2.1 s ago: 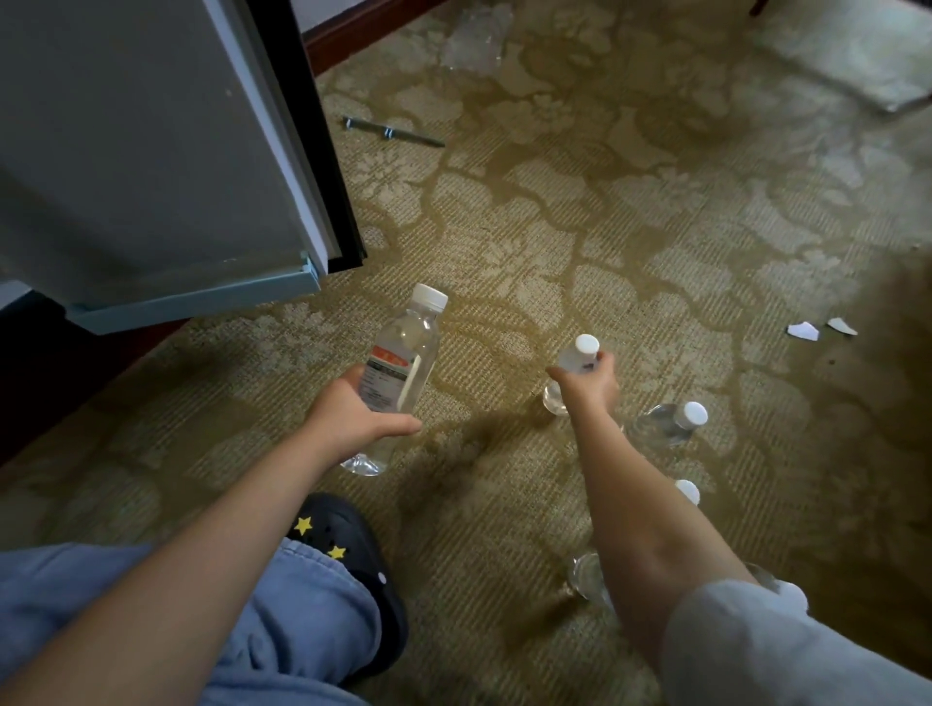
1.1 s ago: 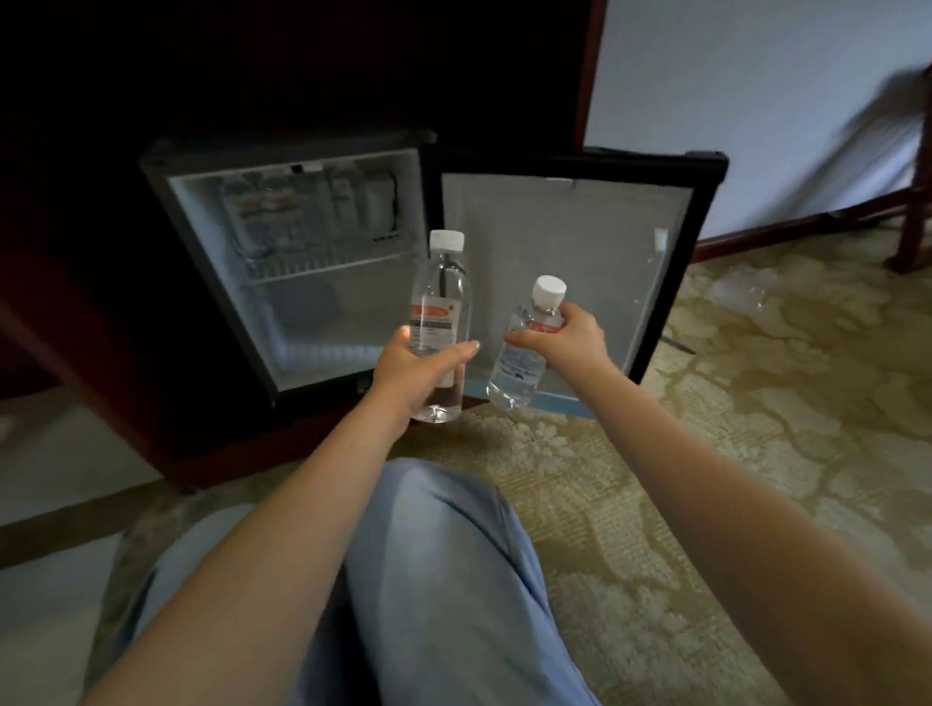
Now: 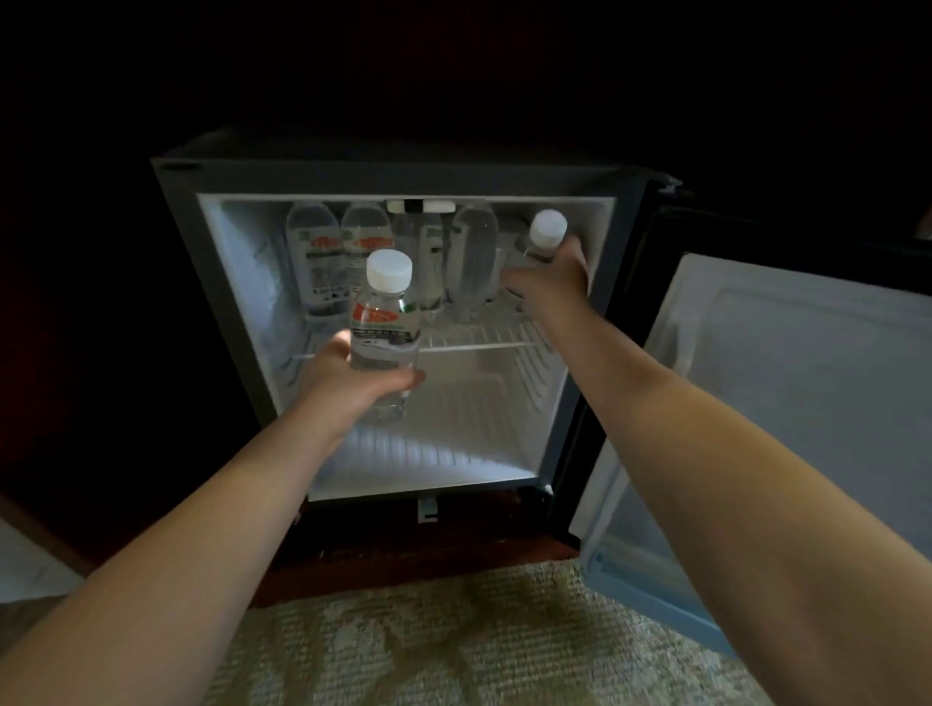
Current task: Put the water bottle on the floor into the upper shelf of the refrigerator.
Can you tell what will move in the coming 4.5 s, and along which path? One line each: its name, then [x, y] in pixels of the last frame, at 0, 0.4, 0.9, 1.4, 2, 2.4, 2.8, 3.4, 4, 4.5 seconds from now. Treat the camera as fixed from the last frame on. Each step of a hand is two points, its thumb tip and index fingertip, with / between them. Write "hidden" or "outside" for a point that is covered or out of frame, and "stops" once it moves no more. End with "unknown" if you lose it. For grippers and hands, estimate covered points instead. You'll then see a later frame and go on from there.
clear water bottle with white cap: [384, 335] [401, 343] [412, 355] [395, 358] [385, 369] [377, 370] [372, 427] [359, 428] [337, 378] [337, 376]
clear water bottle with white cap: [533, 262] [517, 255] stops
left hand: [425, 377]/[393, 343] [434, 383]/[412, 348] [444, 393]/[420, 360] [428, 394]/[407, 361] [422, 402]/[399, 370] [415, 399]/[386, 371] [411, 448]/[380, 426] [294, 419]/[268, 426] [286, 388]/[272, 425] [288, 385]/[277, 421]
right hand: [504, 277]/[537, 245] [492, 240]/[540, 210] [507, 249]/[557, 205] [504, 308]/[535, 301] [476, 298]/[494, 288] [468, 296]/[482, 276] [373, 389]/[382, 370] [348, 434]/[360, 398] [328, 354]/[360, 326] [332, 374]/[367, 354]

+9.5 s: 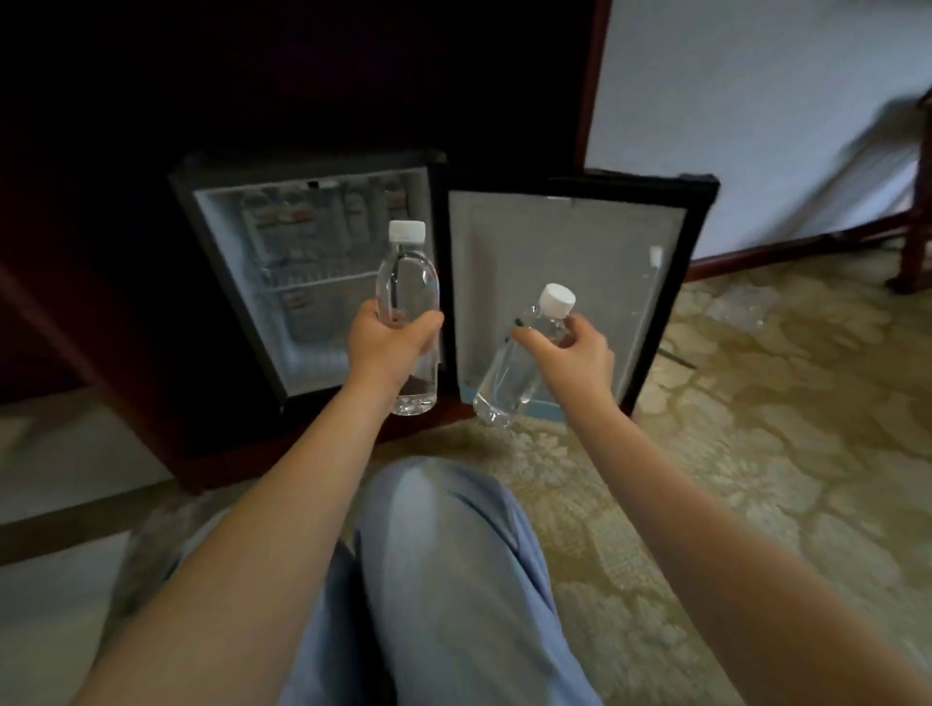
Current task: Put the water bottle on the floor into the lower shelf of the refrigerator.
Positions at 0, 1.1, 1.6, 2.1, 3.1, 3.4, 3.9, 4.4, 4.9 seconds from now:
clear water bottle with white cap: [409, 317] [284, 346] [282, 350] [285, 354] [336, 318] [367, 308] [349, 302] stops
clear water bottle with white cap: [521, 358] [326, 316] [321, 299] stops
left hand: [441, 316]/[414, 307] [310, 355]/[287, 343] [310, 360]/[286, 351] [311, 366]/[290, 360] [336, 331]/[320, 331] [344, 374]/[324, 374] [335, 373]/[318, 368] [338, 378]/[323, 371] [360, 378]/[348, 392]
right hand: [520, 326]/[542, 324] [322, 317]/[340, 302] [319, 297]/[327, 292] [309, 295]/[319, 290] [340, 361]/[349, 340] [365, 334]/[378, 319] [343, 326]/[357, 307] [345, 327]/[361, 316] [362, 354]/[373, 358]

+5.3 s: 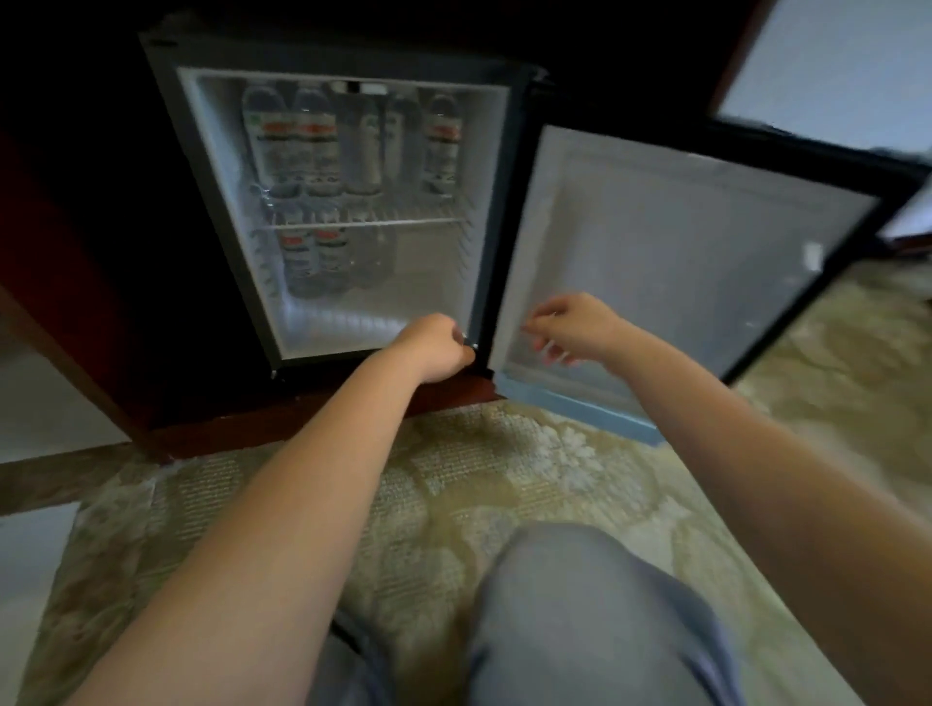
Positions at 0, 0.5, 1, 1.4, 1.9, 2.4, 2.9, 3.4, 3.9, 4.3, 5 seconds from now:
clear water bottle with white cap: hidden outside outside outside [915, 686] [840, 692] outside outside outside [820, 673] [651, 287]
left hand: [473, 348]/[462, 353] [926, 635]/[892, 615] outside outside outside outside outside outside outside outside [862, 307]/[703, 259]
right hand: [525, 321]/[525, 328] outside outside outside outside outside outside outside outside outside outside/[902, 367]

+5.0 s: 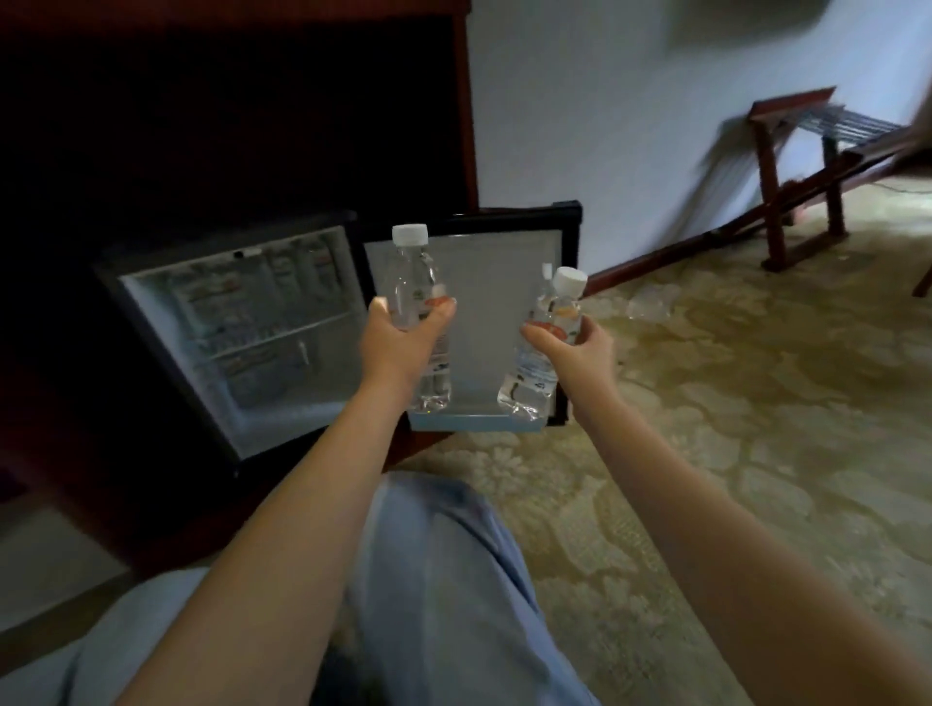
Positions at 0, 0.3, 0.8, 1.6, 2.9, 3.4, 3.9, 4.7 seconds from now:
clear water bottle with white cap: [419, 317] [256, 352] [226, 393] [268, 391] [283, 378] [327, 361] [340, 343] [340, 343]
clear water bottle with white cap: [542, 344] [387, 329] [335, 351] [324, 351] [313, 351] stops
left hand: [451, 298]/[407, 297] [290, 323]/[254, 336] [249, 372]/[219, 381] [288, 390]/[267, 388] [303, 375]/[276, 376] [297, 401]/[276, 406] [288, 426]/[277, 428] [288, 409]/[284, 418]
right hand: [519, 325]/[547, 318] [367, 316]/[394, 315] [311, 348]/[335, 337] [312, 364]/[318, 352] [288, 417]/[290, 391] [323, 385]/[333, 369] [319, 358]/[331, 344] [314, 388]/[309, 388]

